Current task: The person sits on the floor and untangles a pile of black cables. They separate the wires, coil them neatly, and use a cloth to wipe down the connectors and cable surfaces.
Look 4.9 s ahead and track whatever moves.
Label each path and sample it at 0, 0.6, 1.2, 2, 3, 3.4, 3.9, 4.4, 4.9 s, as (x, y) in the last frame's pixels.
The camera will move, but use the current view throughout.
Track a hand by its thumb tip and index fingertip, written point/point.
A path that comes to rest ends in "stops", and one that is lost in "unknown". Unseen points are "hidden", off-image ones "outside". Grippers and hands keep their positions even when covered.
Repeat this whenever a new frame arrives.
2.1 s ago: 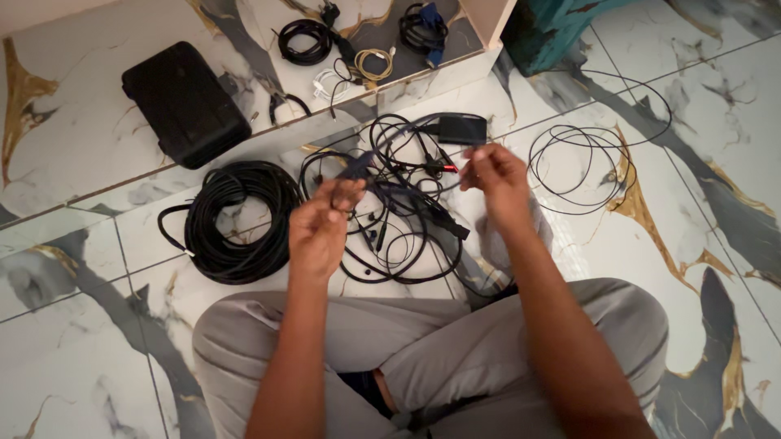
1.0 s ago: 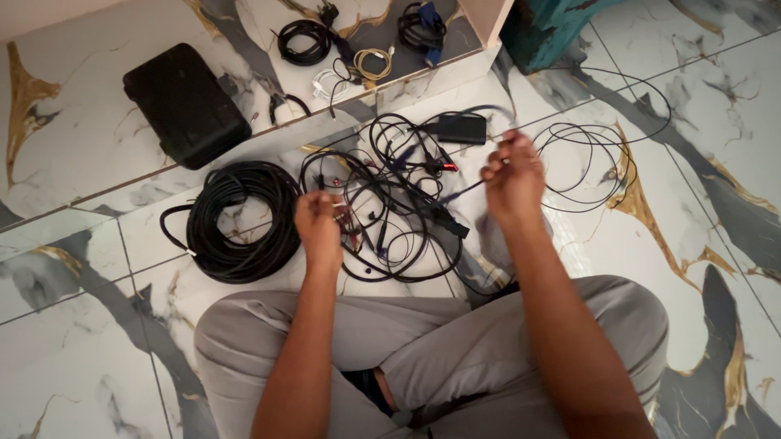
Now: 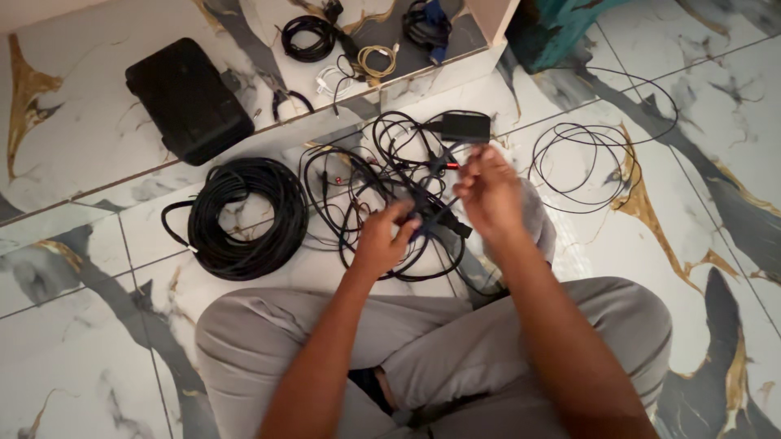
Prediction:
short dark blue cable: (461, 148) (538, 120) (437, 150) (418, 161) (403, 178) (364, 169) (357, 174) (379, 179) (388, 187)
gray cloth: (535, 224) (535, 224) (535, 224) (535, 224) (535, 224) (535, 224) (505, 235) (491, 213) (423, 250)
left hand: (413, 219)/(406, 199) (365, 194)/(375, 202) (382, 200)/(350, 170) (390, 200)/(397, 199) (398, 201)/(392, 183) (382, 199)/(382, 192) (371, 200)/(370, 174) (384, 213)/(381, 190) (395, 223)/(392, 205)
right hand: (491, 149)/(481, 154) (547, 138)/(535, 137) (457, 163)/(444, 171) (449, 165)/(435, 173) (416, 201)/(410, 175) (394, 235)/(389, 181) (506, 203)/(536, 181) (515, 196)/(514, 189) (403, 206)/(407, 198)

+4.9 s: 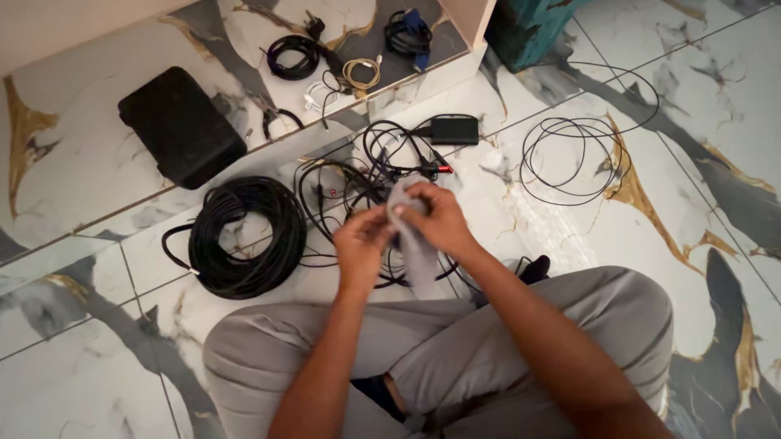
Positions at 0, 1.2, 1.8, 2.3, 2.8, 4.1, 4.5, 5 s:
short dark blue cable: (384, 195) (385, 196) (390, 185) (377, 191) (374, 202) (364, 208) (364, 208) (371, 208)
gray cloth: (416, 238) (418, 244) (417, 243) (417, 238) (420, 239) (420, 237) (419, 237) (443, 224)
left hand: (394, 229)/(390, 212) (391, 224)/(382, 214) (394, 229)/(391, 221) (392, 224)/(387, 211) (385, 219)/(377, 214) (390, 220)/(380, 220) (387, 220)/(376, 220) (378, 212)/(368, 212)
right hand: (400, 211)/(403, 203) (401, 228)/(408, 224) (404, 217)/(405, 211) (400, 221)/(405, 208) (404, 223)/(407, 210) (404, 227)/(405, 213) (404, 228)/(404, 215) (444, 200)/(455, 206)

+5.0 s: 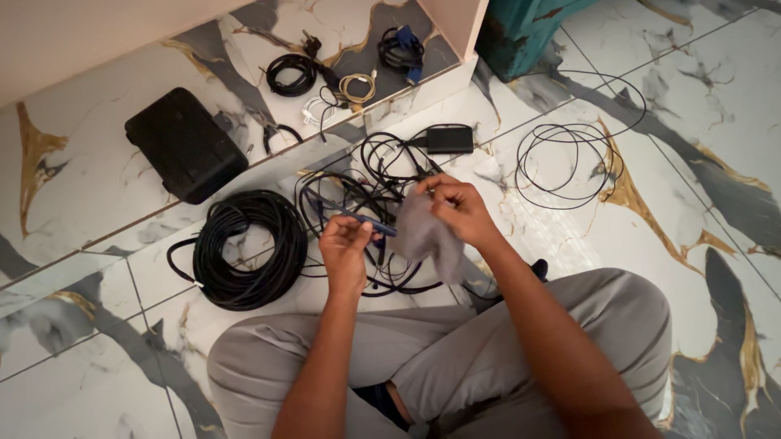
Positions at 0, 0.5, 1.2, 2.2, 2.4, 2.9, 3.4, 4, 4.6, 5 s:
short dark blue cable: (360, 218) (362, 215) (363, 220) (360, 217) (362, 217) (370, 205) (378, 209) (369, 223) stops
gray cloth: (427, 234) (415, 262) (420, 268) (410, 262) (415, 261) (411, 265) (408, 267) (419, 266) (407, 271) (405, 270)
left hand: (368, 222)/(358, 222) (376, 226)/(371, 224) (369, 226)/(366, 229) (380, 226)/(374, 227) (374, 226)/(371, 226) (381, 226)/(380, 220) (380, 225)/(382, 221) (374, 227)/(375, 224) (379, 228)/(380, 226) (380, 228)/(381, 226)
right hand: (432, 207)/(443, 214) (393, 235)/(392, 219) (396, 240)/(397, 228) (391, 235)/(391, 221) (394, 237)/(400, 219) (390, 234)/(390, 223) (391, 233)/(389, 224) (403, 228)/(402, 220) (396, 231)/(392, 222) (395, 232)/(391, 224)

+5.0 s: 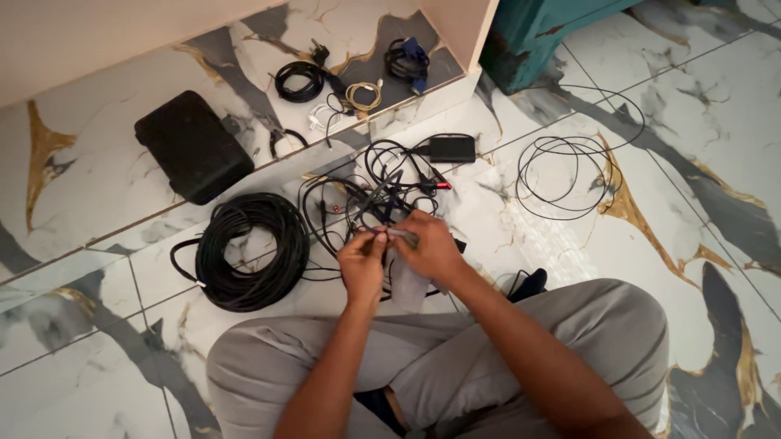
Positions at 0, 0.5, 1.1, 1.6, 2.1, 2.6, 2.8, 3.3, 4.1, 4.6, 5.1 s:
short dark blue cable: (371, 228) (363, 228) (361, 228) (366, 232) (364, 233) (369, 231) (368, 230) (370, 229) (386, 234) (388, 229) (386, 222)
gray cloth: (408, 277) (418, 275) (403, 272) (409, 264) (397, 273) (401, 271) (406, 263) (409, 258) (413, 256) (407, 254) (405, 262)
right hand: (399, 239)/(395, 231) (407, 236)/(408, 227) (396, 236)/(397, 225) (405, 227)/(402, 217) (393, 241)/(389, 229) (397, 237)/(392, 225) (403, 226)/(400, 216) (409, 218)/(412, 211) (412, 224)/(412, 215) (410, 219)/(407, 208) (401, 237)/(395, 227)

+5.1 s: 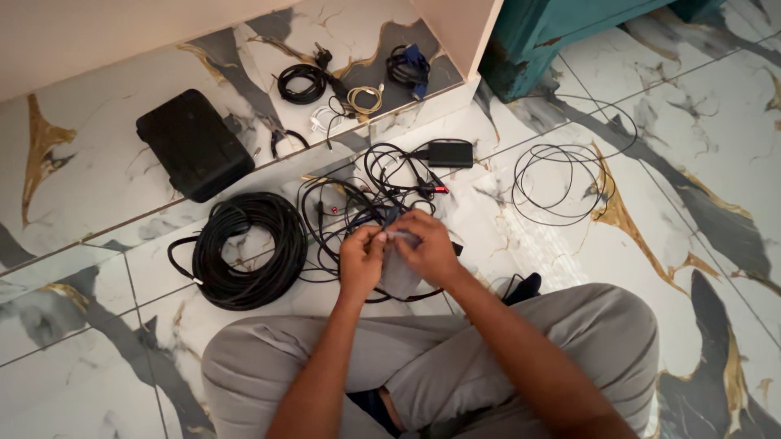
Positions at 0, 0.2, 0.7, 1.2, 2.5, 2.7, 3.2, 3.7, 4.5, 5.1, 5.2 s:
short dark blue cable: (383, 224) (385, 227) (383, 226) (390, 230) (382, 240) (382, 240) (379, 241) (383, 241) (382, 237) (390, 228) (389, 229)
gray cloth: (402, 265) (405, 255) (404, 266) (412, 254) (409, 261) (409, 260) (407, 262) (411, 256) (410, 257) (414, 248) (412, 248)
left hand: (384, 234)/(387, 234) (387, 236)/(390, 236) (384, 235)/(385, 234) (390, 238)/(392, 240) (388, 240)/(382, 235) (391, 242)/(384, 237) (389, 241)/(381, 238) (392, 244)/(384, 239) (387, 238)/(378, 220) (396, 236)/(395, 245) (392, 237)/(392, 238)
right hand: (399, 239)/(393, 229) (406, 226)/(401, 216) (399, 238)/(394, 228) (412, 216)/(411, 208) (403, 231)/(400, 222) (401, 235)/(398, 225) (399, 233)/(397, 224) (409, 226)/(405, 216) (403, 221)/(407, 214) (411, 218)/(413, 213) (410, 217)/(411, 209)

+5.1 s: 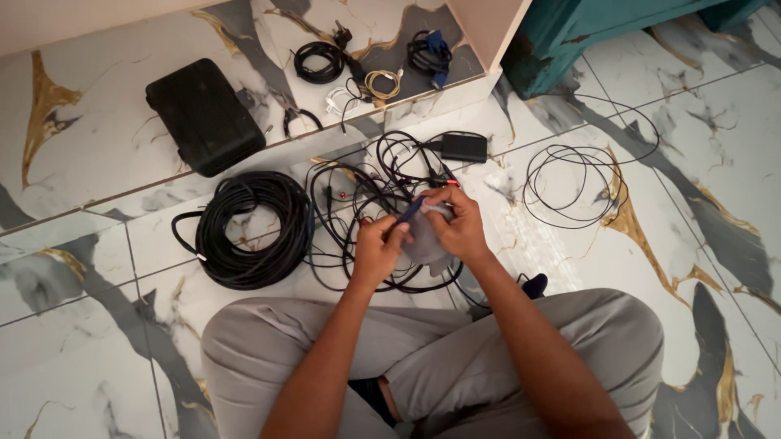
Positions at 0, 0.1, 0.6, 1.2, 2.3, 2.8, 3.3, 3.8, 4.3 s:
short dark blue cable: (403, 217) (402, 218) (389, 230) (374, 295) (390, 283) (389, 267) (400, 219) stops
gray cloth: (426, 239) (423, 239) (412, 257) (413, 248) (413, 259) (424, 246) (418, 247) (416, 253) (420, 242)
left hand: (408, 225)/(406, 235) (404, 226)/(403, 228) (393, 231)/(395, 222) (392, 227)/(391, 220) (395, 227)/(397, 224) (404, 226)/(403, 239) (401, 225)/(395, 221) (399, 224)/(399, 227) (403, 226)/(399, 235)
right hand: (425, 208)/(428, 203) (424, 207)/(426, 200) (409, 227)/(401, 218) (411, 225)/(401, 215) (408, 230)/(402, 219) (428, 204)/(426, 196) (419, 213)/(416, 204) (410, 223)/(406, 213) (422, 207)/(419, 197)

